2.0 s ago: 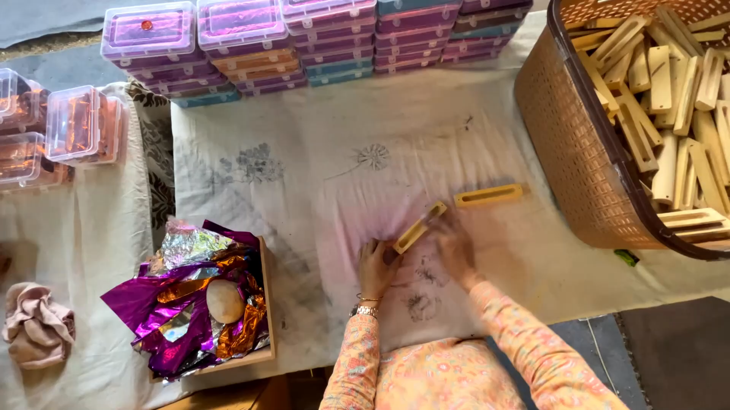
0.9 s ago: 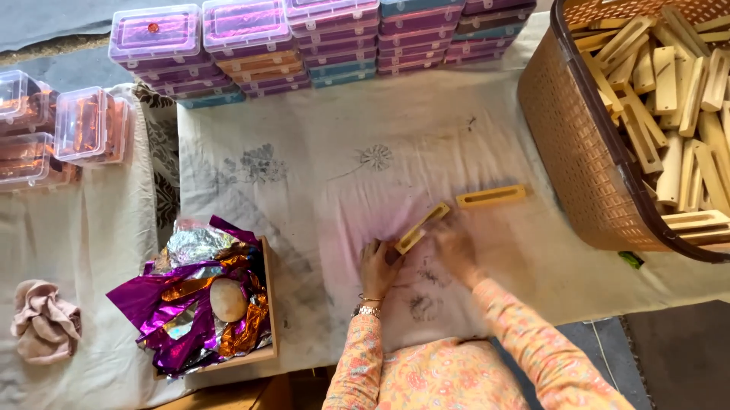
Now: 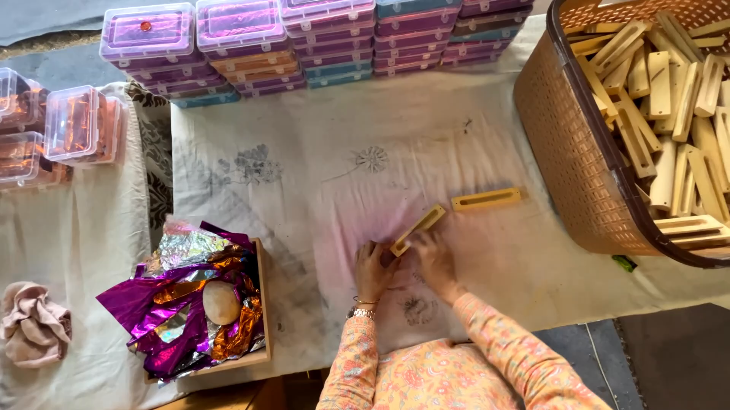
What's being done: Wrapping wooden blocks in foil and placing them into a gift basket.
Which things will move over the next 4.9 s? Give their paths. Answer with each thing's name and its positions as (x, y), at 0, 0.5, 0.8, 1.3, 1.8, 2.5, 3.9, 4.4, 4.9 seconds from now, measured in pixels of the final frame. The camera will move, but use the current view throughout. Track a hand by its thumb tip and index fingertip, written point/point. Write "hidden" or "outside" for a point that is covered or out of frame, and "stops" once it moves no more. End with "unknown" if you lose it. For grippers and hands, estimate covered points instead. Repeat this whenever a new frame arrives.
small lilac cloth: (416, 239) (435, 221) (425, 230) (403, 244) (418, 240) (401, 242) (435, 212) (412, 240) (397, 245)
right hand: (422, 255)/(408, 241) (435, 225)/(429, 211) (428, 249)/(412, 230) (418, 264)/(400, 243) (418, 251)/(411, 240) (415, 267)/(398, 244) (438, 229)/(422, 207) (421, 258)/(403, 237) (413, 266)/(393, 245)

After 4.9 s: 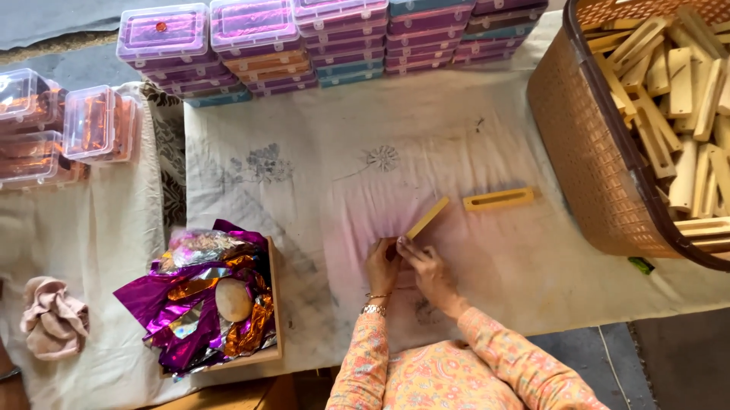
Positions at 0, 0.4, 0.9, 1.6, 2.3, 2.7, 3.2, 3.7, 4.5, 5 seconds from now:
slotted wooden block: (425, 220) (419, 225) (417, 225) (417, 223) (423, 228) (420, 230) (423, 229) (426, 233) (430, 230) (432, 235)
slotted wooden block: (498, 199) (498, 199) (498, 199) (498, 199) (498, 199) (498, 199) (498, 199) (498, 199) (440, 211) (432, 228)
small lilac cloth: (405, 244) (445, 207) (441, 206) (441, 206) (432, 225) (446, 216) (415, 239) (511, 220) (521, 228) (521, 228)
left hand: (400, 249)/(396, 239) (401, 250)/(396, 237) (400, 251)/(395, 239) (399, 249)/(395, 236) (399, 243)/(395, 235) (395, 246)/(393, 235) (396, 252)/(393, 236) (394, 248)/(393, 229) (408, 237)/(399, 202) (399, 236)/(405, 222)
right hand: (421, 265)/(401, 243) (447, 223)/(435, 203) (449, 222)/(433, 203) (449, 224)/(434, 203) (437, 238)/(423, 222) (448, 234)/(434, 217) (418, 254)/(406, 242) (511, 231)/(518, 210) (460, 218)/(460, 197) (458, 237)/(449, 217)

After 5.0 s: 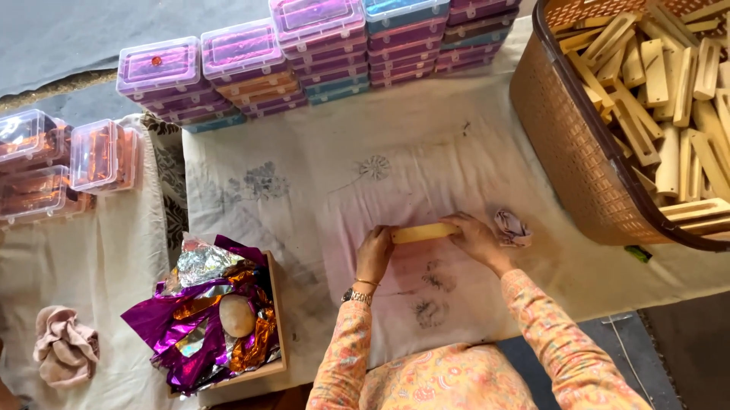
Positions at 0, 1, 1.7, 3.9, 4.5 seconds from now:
slotted wooden block: (424, 231) (423, 233) (427, 228) (412, 221) (412, 221)
left hand: (392, 242)/(397, 228) (391, 245)/(391, 228) (395, 243)/(396, 225) (323, 302)/(321, 287) (293, 399)/(278, 402)
right hand: (451, 238)/(441, 219) (452, 240)/(449, 222) (455, 233)/(451, 216) (448, 259)/(453, 236) (462, 241)/(470, 213)

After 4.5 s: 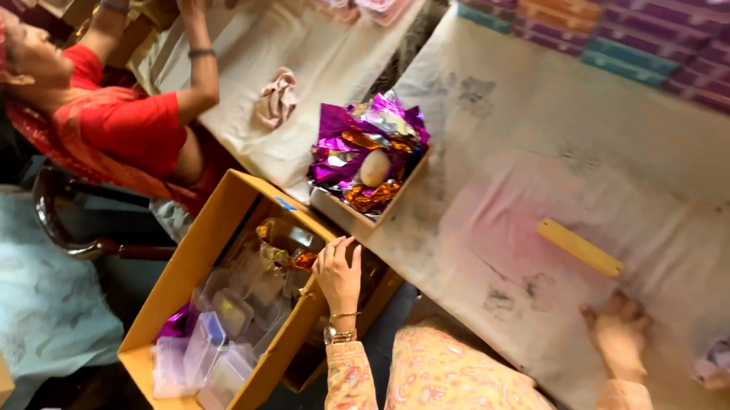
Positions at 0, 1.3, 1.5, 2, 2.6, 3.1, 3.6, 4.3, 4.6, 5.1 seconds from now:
orange and silver foil sheet: (376, 196) (365, 167) (372, 155) (508, 206) (541, 249) (558, 267) (552, 253) (574, 254) (580, 246) (547, 239)
smooth oval stone: (374, 167) (362, 137) (363, 135) (368, 123) (406, 144) stops
left hand: (361, 246)/(352, 238) (381, 172)/(365, 145) (381, 171)/(365, 144) (390, 163)/(376, 141) (518, 234)/(515, 228) (530, 223)/(538, 211) (535, 243)/(529, 205) (526, 229)/(517, 214) (523, 229)/(535, 217) (514, 224)/(517, 213)
right hand: (583, 309)/(622, 298) (380, 182)/(385, 172) (387, 183)/(391, 176) (557, 249)/(552, 248) (588, 279)/(610, 281) (569, 271)/(568, 264) (570, 274)/(579, 261) (605, 278)/(619, 279) (601, 279)/(618, 290) (548, 273)/(567, 265)

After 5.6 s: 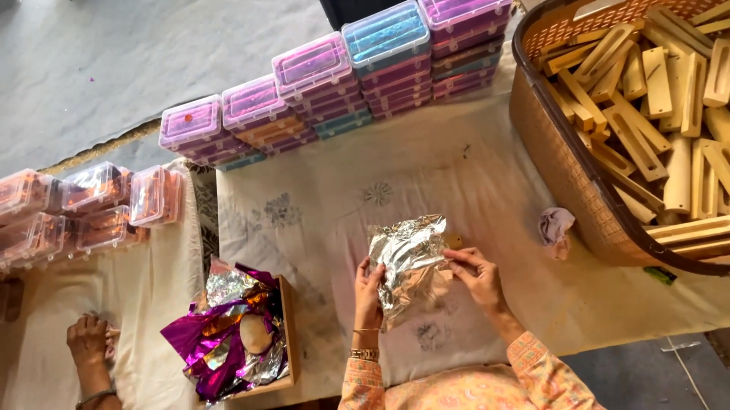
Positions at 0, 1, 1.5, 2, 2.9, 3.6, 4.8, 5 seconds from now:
slotted wooden block: (452, 241) (452, 241) (438, 246) (425, 250) (421, 262) (427, 256) (426, 266) (427, 266)
orange and silver foil sheet: (411, 265) (417, 265) (418, 246) (359, 254) (423, 234) (418, 241) stops
left hand: (382, 267)/(375, 256) (392, 267)/(378, 246) (430, 299)/(429, 269) (379, 295)/(383, 274) (467, 297)/(456, 271) (416, 297)/(415, 284) (411, 284)/(405, 265) (418, 287)/(408, 265)
right hand: (451, 266)/(446, 253) (453, 274)/(445, 259) (449, 269)/(445, 250) (446, 257)/(442, 232) (445, 275)/(442, 252) stops

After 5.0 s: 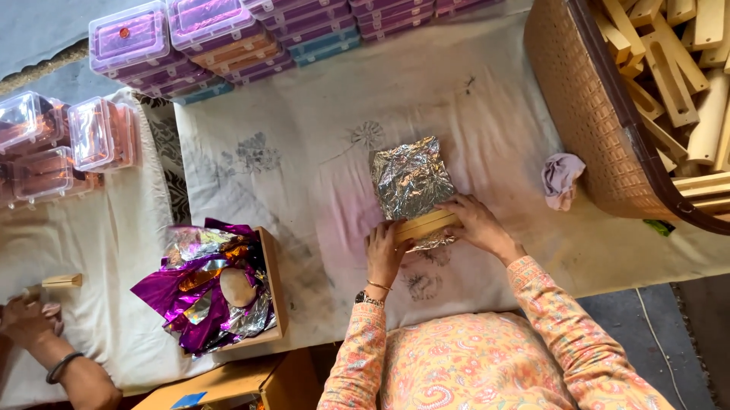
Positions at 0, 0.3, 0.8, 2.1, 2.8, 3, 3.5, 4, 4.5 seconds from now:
left hand: (412, 241)/(402, 218) (410, 241)/(396, 217) (424, 249)/(425, 240) (408, 232)/(408, 225) (406, 223)/(405, 215) (406, 222)/(405, 216) (403, 223)/(397, 203) (404, 220)/(399, 211) (416, 225)/(414, 212)
right hand: (445, 233)/(438, 206) (450, 233)/(441, 207) (449, 232)/(440, 206) (448, 226)/(444, 206) (444, 208)/(445, 200) (443, 207)/(446, 198) (442, 209)/(444, 200) (445, 201)/(448, 195) (441, 205)/(442, 193)

